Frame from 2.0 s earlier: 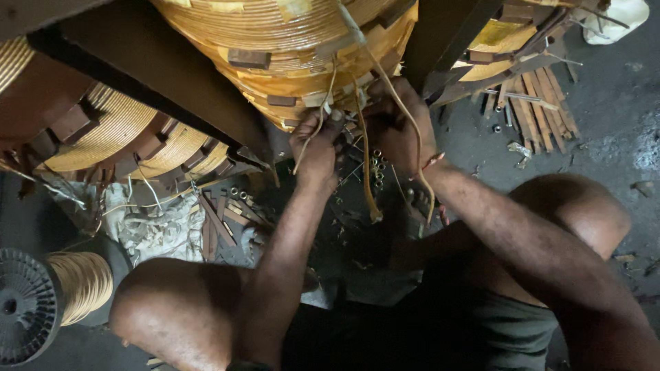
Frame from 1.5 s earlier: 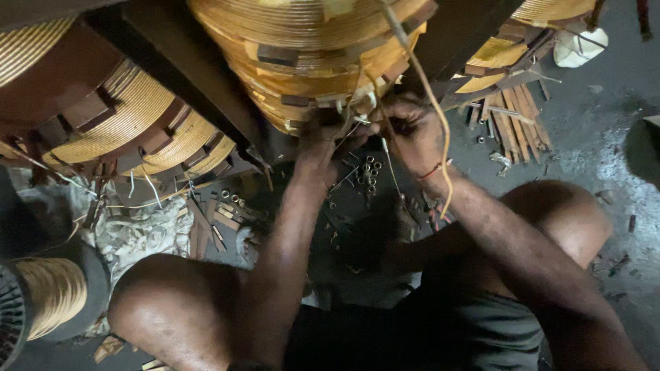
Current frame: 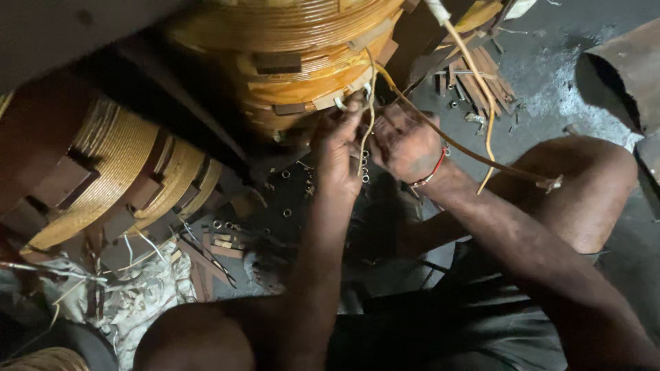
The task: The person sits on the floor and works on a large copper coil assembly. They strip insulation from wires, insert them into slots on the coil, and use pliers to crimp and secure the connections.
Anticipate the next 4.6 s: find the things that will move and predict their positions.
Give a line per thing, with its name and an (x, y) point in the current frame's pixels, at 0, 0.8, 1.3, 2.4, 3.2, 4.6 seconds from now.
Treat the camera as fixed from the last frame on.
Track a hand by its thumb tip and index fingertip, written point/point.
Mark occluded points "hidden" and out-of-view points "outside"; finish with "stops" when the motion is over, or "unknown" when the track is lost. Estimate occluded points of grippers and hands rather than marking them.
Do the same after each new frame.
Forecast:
pair of white-sleeved wire leads: (356, 106) (353, 119) (352, 122) (350, 116) (355, 118) hidden
left hand: (352, 108)/(358, 95) (341, 114)/(349, 98) (327, 112)/(354, 97) (325, 106)/(357, 88) (326, 107)/(366, 99) (355, 128)/(352, 141)
right hand: (371, 142)/(369, 121) (368, 122)/(367, 121) (367, 128)/(364, 123) (368, 140)/(370, 125) (375, 108)/(365, 109) (361, 230)/(362, 217)

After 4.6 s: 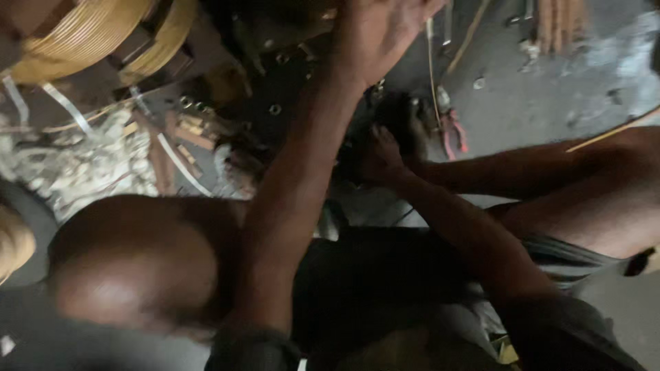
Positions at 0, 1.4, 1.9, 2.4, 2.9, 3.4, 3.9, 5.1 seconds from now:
red-handled pliers: (450, 124) (484, 60) (499, 67) (493, 75) (502, 47) (491, 52) (477, 80) (485, 79)
left hand: outside/(393, 20) outside outside outside outside outside outside outside
right hand: (355, 146)/(360, 131) (528, 141)/(481, 102) (515, 143)/(489, 102) (556, 108)/(507, 108) (496, 104)/(511, 75) (489, 114)/(509, 91) (529, 125)/(488, 117) (522, 117)/(484, 111)

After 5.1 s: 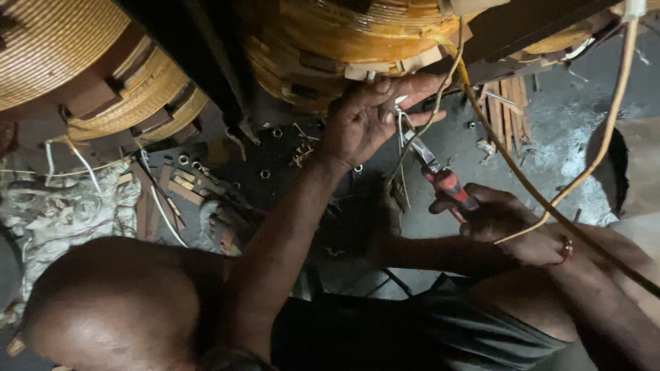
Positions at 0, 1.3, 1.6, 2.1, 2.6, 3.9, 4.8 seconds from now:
red-handled pliers: (441, 177) (438, 170) (448, 181) (447, 149) (457, 154) (445, 174) (482, 182)
left hand: (380, 86)/(416, 90) (382, 82)/(388, 88) (384, 89)/(387, 113) (383, 86)/(399, 86) (385, 86)/(433, 86) (384, 85)/(425, 89) (388, 79)/(419, 98)
right hand: (472, 210)/(444, 201) (491, 221)/(447, 190) (450, 211)/(446, 182) (442, 186)/(448, 166) (467, 212)/(456, 192) (448, 218)/(434, 186) (479, 218)/(493, 196)

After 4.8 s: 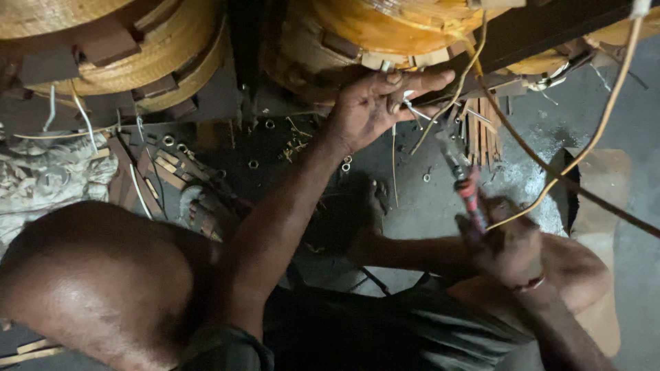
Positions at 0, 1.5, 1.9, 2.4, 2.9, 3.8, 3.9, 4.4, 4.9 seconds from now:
red-handled pliers: (464, 185) (432, 230) (470, 176) (469, 154) (469, 149) (432, 188) (424, 180) (450, 170) (448, 160)
left hand: (392, 77)/(419, 98) (390, 73)/(424, 71) (388, 79)/(413, 80) (391, 77)/(410, 85) (389, 75)/(422, 75) (391, 82)/(387, 126) (389, 80)/(385, 126) (385, 69)/(427, 73) (382, 71)/(409, 99)
right hand: (458, 219)/(473, 199) (448, 284)/(431, 266) (460, 222)/(460, 200) (474, 190)/(476, 171) (482, 190)/(491, 166) (478, 249)/(448, 223) (485, 246)/(458, 225) (442, 213)/(456, 203) (445, 194)/(462, 188)

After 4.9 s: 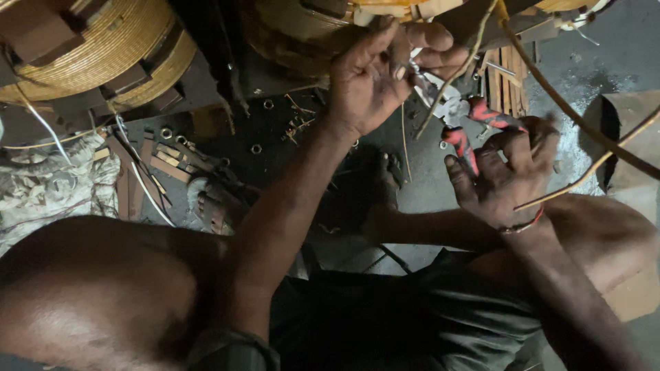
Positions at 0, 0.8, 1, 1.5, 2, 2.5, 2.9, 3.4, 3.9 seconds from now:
red-handled pliers: (464, 122) (480, 124) (481, 125) (472, 129) (472, 129) (470, 133) (454, 135) (454, 132) (450, 126)
left hand: (379, 23)/(413, 54) (389, 24)/(396, 80) (389, 27)/(397, 82) (389, 32)/(391, 82) (384, 25)/(394, 85) (381, 22)/(388, 83) (391, 43)/(386, 80) (376, 24)/(386, 84) (378, 25)/(383, 78)
right hand: (463, 161)/(483, 151) (502, 187)/(484, 155) (499, 183)/(486, 158) (491, 180)/(477, 169) (521, 182)/(503, 184) (520, 174)/(481, 171) (489, 196)/(454, 181) (437, 175)/(457, 168) (428, 171)/(448, 160)

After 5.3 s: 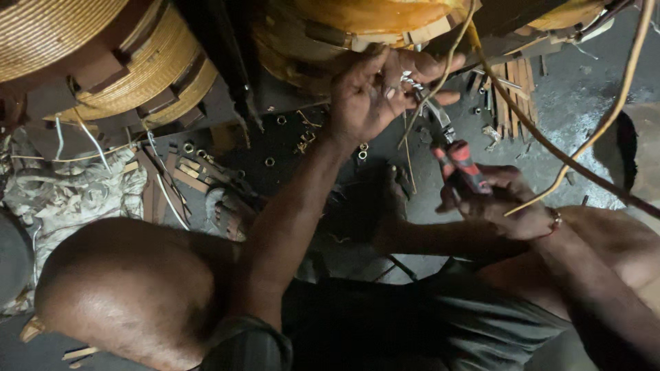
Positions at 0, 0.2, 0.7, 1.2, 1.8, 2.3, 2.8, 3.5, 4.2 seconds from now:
red-handled pliers: (454, 156) (442, 158) (414, 153) (392, 146) (445, 158) (448, 153) (445, 149) (449, 116) (431, 118)
pair of white-sleeved wire leads: (407, 79) (407, 79) (405, 79) (402, 76) (396, 63) (399, 71) (388, 67) (394, 73) (394, 73)
left hand: (377, 50)/(388, 95) (375, 62)/(378, 96) (367, 47)/(402, 34) (354, 57)/(371, 42) (378, 59)/(372, 34) (358, 68)/(372, 42) (388, 54)/(376, 44) (385, 95)/(383, 83) (377, 110)/(374, 71)
right hand: (463, 215)/(452, 197) (460, 219)/(460, 200) (419, 213)/(402, 202) (404, 209)/(397, 195) (438, 207)/(426, 204) (444, 199)/(432, 189) (444, 193)/(437, 199) (452, 169)/(447, 164) (448, 157)/(449, 157)

